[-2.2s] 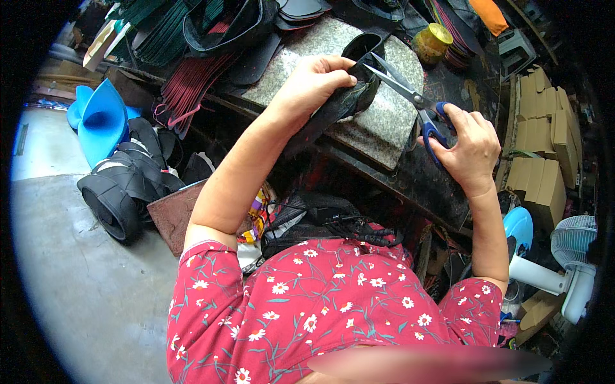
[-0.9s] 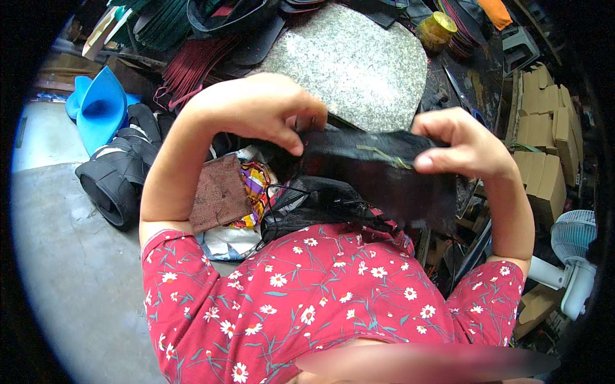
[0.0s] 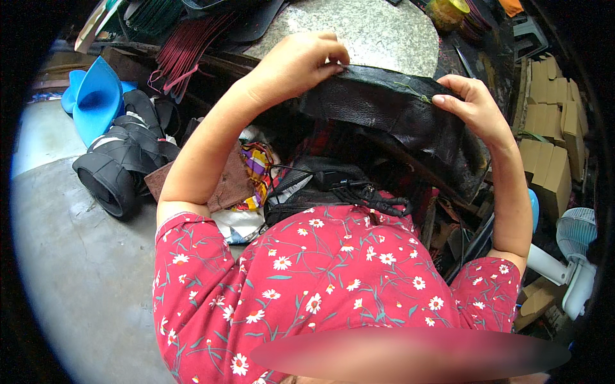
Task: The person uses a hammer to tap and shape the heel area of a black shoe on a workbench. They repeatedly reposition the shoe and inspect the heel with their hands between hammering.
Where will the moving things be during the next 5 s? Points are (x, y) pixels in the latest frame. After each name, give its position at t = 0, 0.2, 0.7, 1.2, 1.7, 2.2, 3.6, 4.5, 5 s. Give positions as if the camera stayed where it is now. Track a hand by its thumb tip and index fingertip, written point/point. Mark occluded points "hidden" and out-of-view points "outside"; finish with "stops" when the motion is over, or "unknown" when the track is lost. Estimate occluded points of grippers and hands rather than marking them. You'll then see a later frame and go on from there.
black leather shoe upper: (389, 108) (388, 111) (388, 112) (391, 111) (392, 108) (389, 109) (385, 112) (384, 109) (392, 120)
left hand: (341, 68)/(342, 60) (338, 80)/(339, 75) (311, 47)/(288, 39) (322, 49)/(327, 36) (339, 83)/(322, 72) (282, 20)/(290, 16) (356, 80)/(378, 77) (360, 84)/(385, 81) (361, 91)/(377, 85)
right hand: (434, 101)/(431, 96) (429, 100)/(429, 97) (428, 99)/(428, 96) (434, 105)/(430, 101) (434, 99)/(430, 97) (423, 106)/(417, 99) (424, 99)/(407, 88) (422, 97)/(399, 86) (403, 88)/(408, 96)

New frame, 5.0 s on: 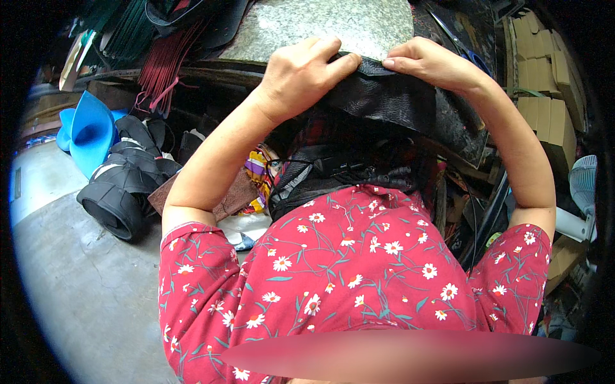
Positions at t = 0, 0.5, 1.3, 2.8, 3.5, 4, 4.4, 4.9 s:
black leather shoe upper: (377, 94) (376, 73) (337, 9) (376, 50) (375, 57) (364, 52) (368, 53) (378, 51)
left hand: (338, 70)/(352, 60) (350, 52)/(345, 43) (340, 31)/(326, 47) (358, 31)/(355, 20) (362, 34)/(351, 25) (363, 14)/(347, 12) (372, 8)/(364, 2) (310, 26)/(341, 11)
right hand: (382, 59)/(391, 67) (405, 51)/(411, 44) (343, 69)/(352, 49) (386, 15)/outside (386, 15)/outside (373, 8)/outside (373, 4)/outside outside

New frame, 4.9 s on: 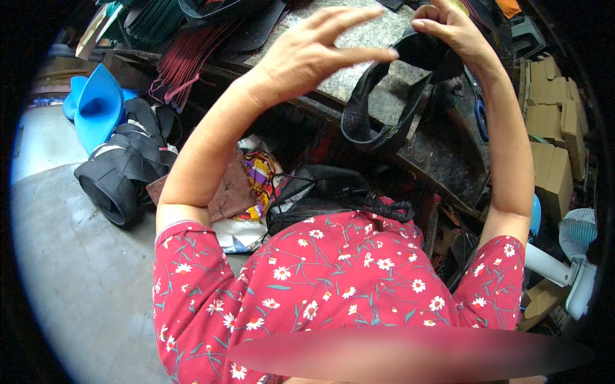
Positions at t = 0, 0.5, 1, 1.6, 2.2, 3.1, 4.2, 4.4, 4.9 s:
black leather shoe upper: (396, 86) (389, 88) (416, 87) (409, 76) (404, 97) (414, 62) (403, 78) (385, 72) (394, 83)
left hand: (342, 53)/(374, 45) (366, 69)/(373, 55) (404, 73)/(412, 50) (398, 77)/(401, 55) (397, 72)/(386, 67) (374, 53)/(376, 44) (388, 40)/(377, 55) (374, 33)/(371, 46) (384, 60)/(383, 53)
right hand: (411, 23)/(403, 0) (431, 105)/(424, 75) (429, 76)/(427, 62) (439, 82)/(437, 73) (437, 84)/(439, 61) (441, 96)/(436, 73) (432, 53)/(420, 59) (445, 49)/(433, 54) (415, 57)/(412, 62)

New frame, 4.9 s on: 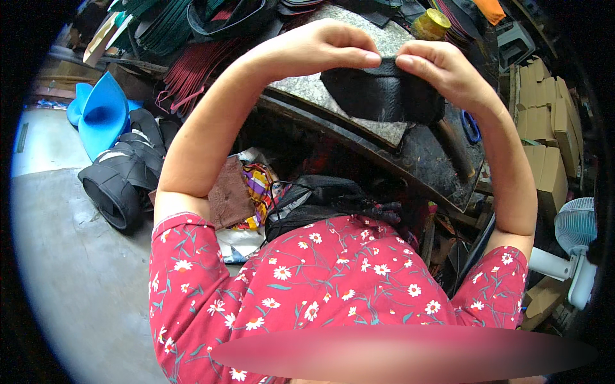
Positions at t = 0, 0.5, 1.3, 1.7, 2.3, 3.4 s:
black leather shoe upper: (384, 91) (396, 98) (368, 96) (338, 100) (380, 126) (377, 101)
left hand: (372, 69)/(373, 63) (343, 64)/(366, 56) (352, 55)/(352, 52) (307, 49)/(319, 40) (369, 103)/(374, 86) (377, 64)/(376, 63)
right hand: (403, 65)/(401, 70) (414, 69)/(417, 79) (428, 90)/(401, 71) (401, 108)/(385, 64) (415, 112)/(411, 99) (434, 71)/(437, 62)

